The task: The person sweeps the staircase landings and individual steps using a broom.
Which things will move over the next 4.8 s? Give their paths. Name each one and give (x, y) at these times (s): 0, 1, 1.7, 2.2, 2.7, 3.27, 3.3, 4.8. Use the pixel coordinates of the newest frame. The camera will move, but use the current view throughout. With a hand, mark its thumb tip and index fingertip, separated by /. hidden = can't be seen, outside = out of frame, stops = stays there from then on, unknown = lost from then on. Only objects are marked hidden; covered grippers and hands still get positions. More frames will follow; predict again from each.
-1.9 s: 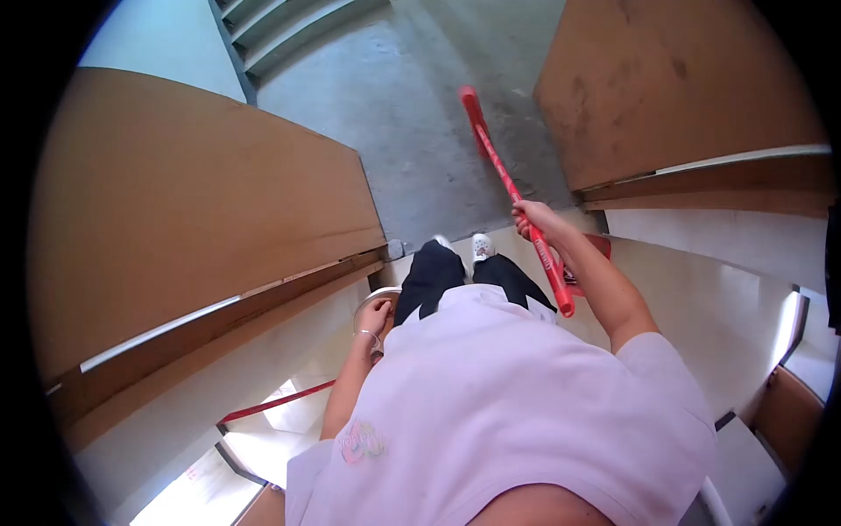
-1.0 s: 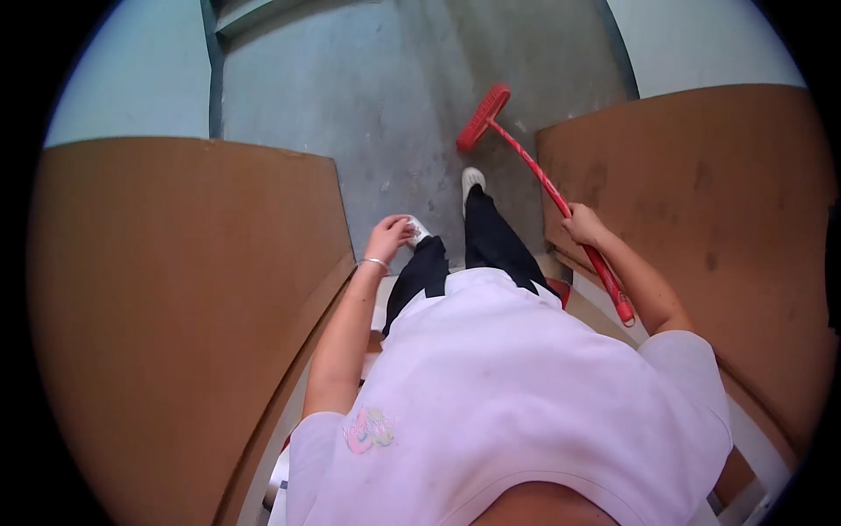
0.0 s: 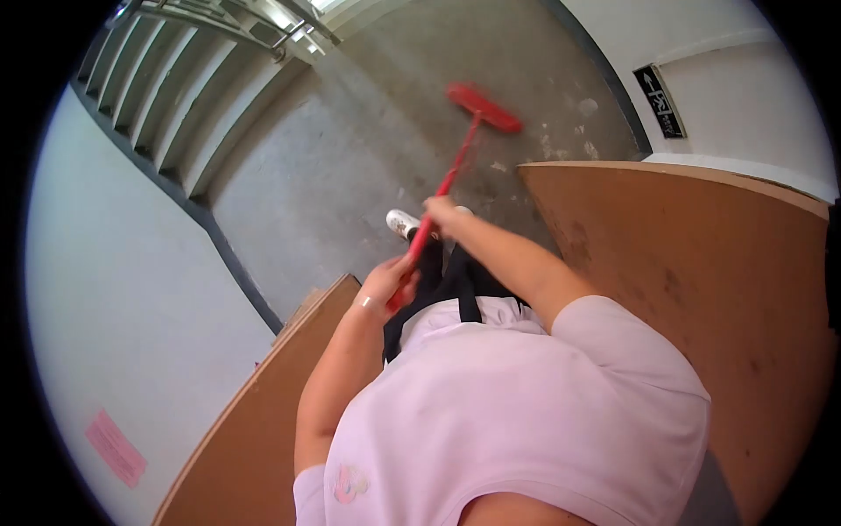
red broom: (455, 168) (530, 51) outside (416, 11) (282, 118) (355, 145) (360, 147) (242, 166)
left hand: (410, 255)/(417, 264) (470, 64)/(470, 55) outside (356, 44)/(355, 42) (287, 191)/(276, 179) (320, 295)/(321, 288) (318, 298)/(320, 290) (115, 235)/(119, 226)
right hand: (424, 204)/(424, 208) (501, 74)/(498, 79) (411, 5)/(413, 12) (394, 51)/(395, 60) (297, 166)/(300, 169) (434, 125)/(457, 134) (448, 123)/(472, 132) (275, 129)/(292, 117)

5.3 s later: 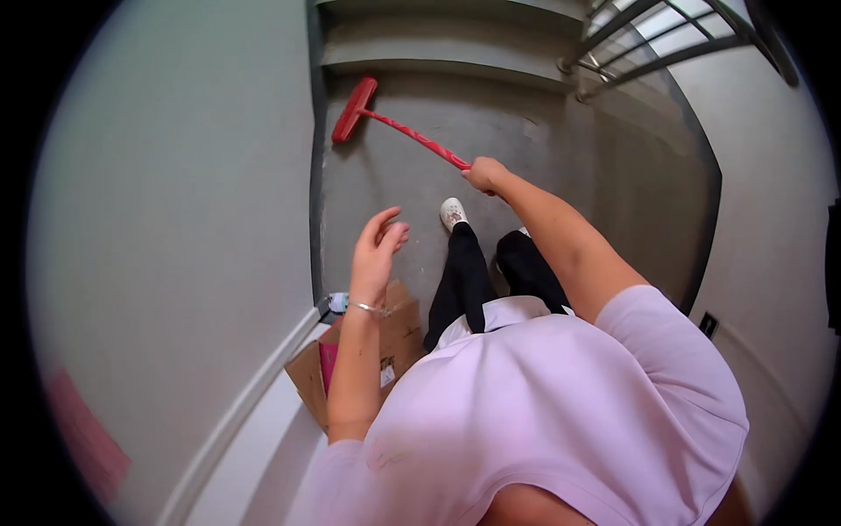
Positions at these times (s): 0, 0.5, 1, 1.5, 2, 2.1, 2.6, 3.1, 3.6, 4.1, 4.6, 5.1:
red broom: (422, 139) (589, 248) (613, 349) (618, 301) (680, 273) (687, 268) (726, 228) (736, 166) (726, 120) (698, 99) (730, 126) (729, 123)
left hand: (401, 228)/(403, 212) (515, 172)/(513, 164) (651, 275)/(646, 265) (689, 225)/(683, 225) (737, 150)/(733, 152) (754, 156)/(750, 157) (775, 123)/(770, 112) (724, 13)/outside (701, 2)/outside (706, 4)/outside outside (708, 4)/outside
right hand: (464, 174)/(480, 186) (607, 341)/(610, 333) (579, 428)/(581, 422) (581, 344)/(576, 351) (647, 322)/(645, 326) (658, 311)/(657, 316) (712, 273)/(706, 279) (738, 220)/(735, 227) (745, 167)/(744, 177) (716, 128)/(718, 138) (745, 150)/(747, 155) (746, 151)/(751, 156)

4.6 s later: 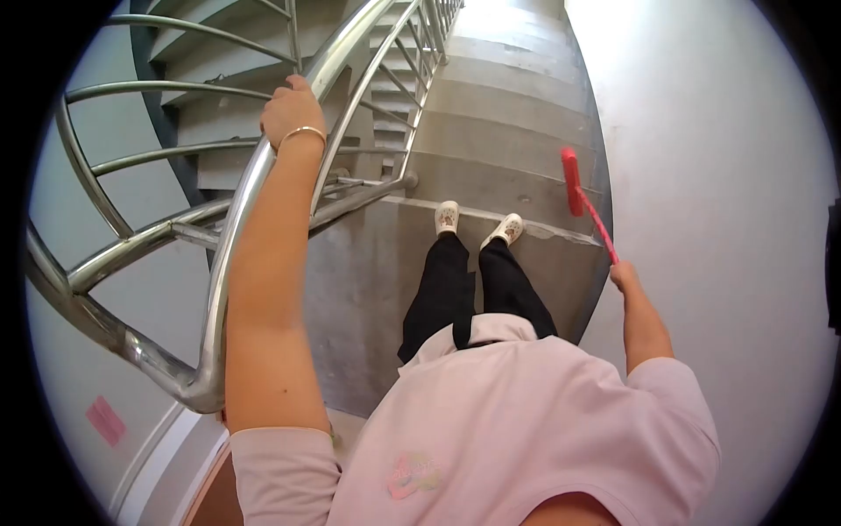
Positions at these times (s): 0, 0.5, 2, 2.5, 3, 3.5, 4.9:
red broom: (595, 220) (578, 224) (628, 208) (525, 131) (470, 121) (574, 150) (624, 176)
left hand: (297, 97)/(288, 78) (320, 108)/(308, 84) (320, 106)/(305, 82) (341, 42)/(339, 24) (347, 47)/(343, 28) (349, 57)/(348, 25) unknown
right hand: (612, 263)/(618, 267) (603, 268)/(608, 279) (629, 252)/(628, 262) (557, 175)/(562, 186) (496, 142)/(500, 148) (601, 184)/(606, 195) (637, 208)/(639, 216)

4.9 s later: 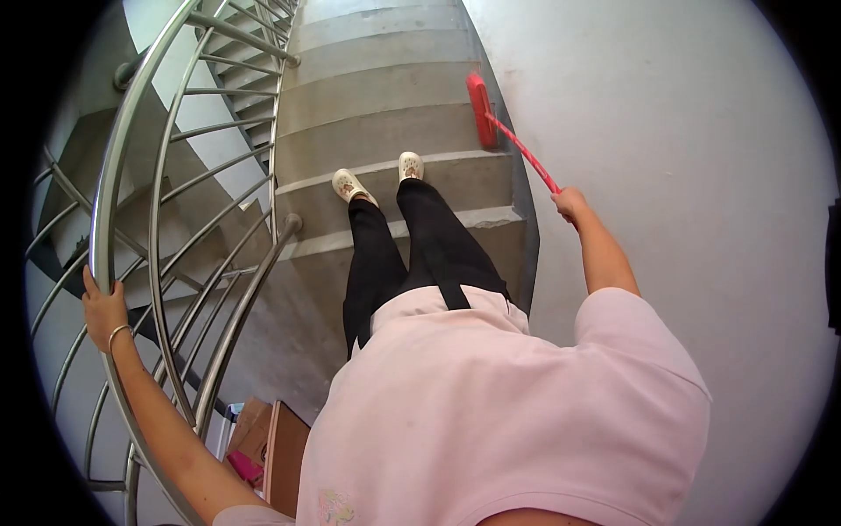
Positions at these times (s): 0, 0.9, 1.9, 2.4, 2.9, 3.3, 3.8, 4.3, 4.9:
red broom: (524, 153) (517, 144) (441, 96) (327, 68) (336, 71) (467, 65) (511, 71) (505, 52) (498, 68)
right hand: (551, 193)/(557, 204) (543, 193)/(547, 199) (476, 141)/(482, 145) (358, 83)/(367, 88) (364, 83)/(371, 87) (498, 94)/(505, 101) (537, 109)/(542, 115) (529, 86)/(531, 92) (524, 103)/(527, 107)

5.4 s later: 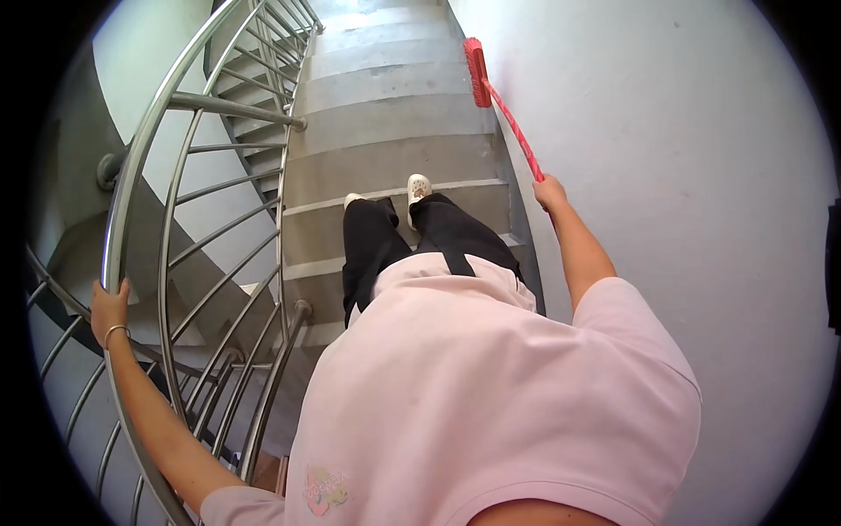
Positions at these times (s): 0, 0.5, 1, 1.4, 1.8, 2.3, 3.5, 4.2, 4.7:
red broom: (516, 131) (482, 139) (378, 98) (311, 114) (342, 98) (471, 86) (477, 76) (444, 47) (325, 65)
left hand: (119, 280)/(98, 283) (117, 282)/(98, 284) (149, 148)/(128, 141) (143, 143)/(124, 144) (145, 141)/(127, 143) (153, 122)/(137, 123) (153, 117)/(134, 124) (176, 84)/(160, 88) (176, 68)/(172, 66)
right hand: (536, 183)/(538, 183) (508, 184)/(511, 189) (419, 123)/(424, 126) (349, 121)/(358, 124) (374, 109)/(382, 113) (501, 116)/(507, 122) (500, 109)/(503, 113) (453, 77)/(458, 84) (340, 86)/(342, 85)

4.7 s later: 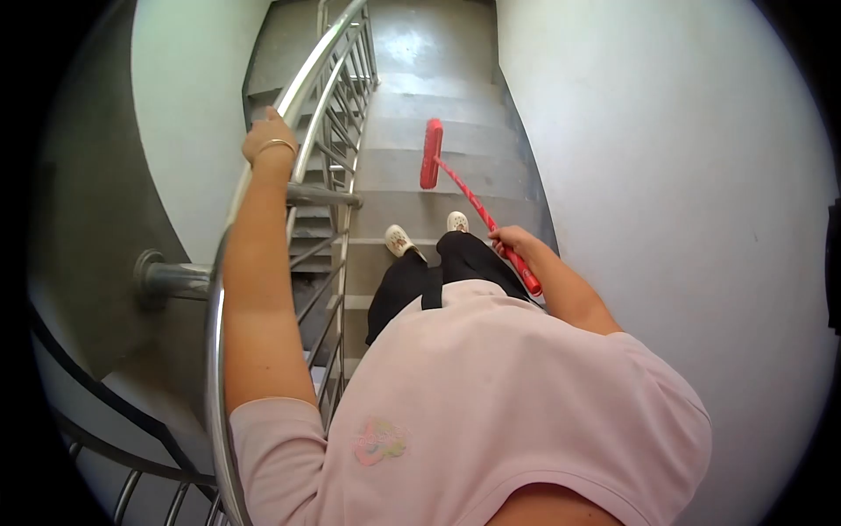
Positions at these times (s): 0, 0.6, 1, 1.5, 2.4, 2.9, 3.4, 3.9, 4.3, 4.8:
red broom: (473, 200) (428, 171) (452, 159) (545, 170) (559, 152) (548, 171) (543, 144) (536, 153) (514, 124) (433, 92)
left hand: (278, 127)/(267, 116) (292, 123)/(268, 114) (290, 112)/(268, 103) (297, 106)/(275, 96) (297, 106)/(275, 90) (287, 109)/(266, 95) (284, 110)/(263, 95) (293, 106)/(285, 73) (297, 90)/(283, 71) (319, 58)/(308, 53)
right hand: (489, 234)/(494, 236) (446, 202)/(450, 203) (471, 178)/(476, 181) (549, 194)/(551, 198) (560, 172)/(562, 178) (552, 196)/(555, 202) (551, 173)/(552, 177) (542, 176)/(545, 180) (531, 151)/(532, 154) (450, 104)/(454, 106)

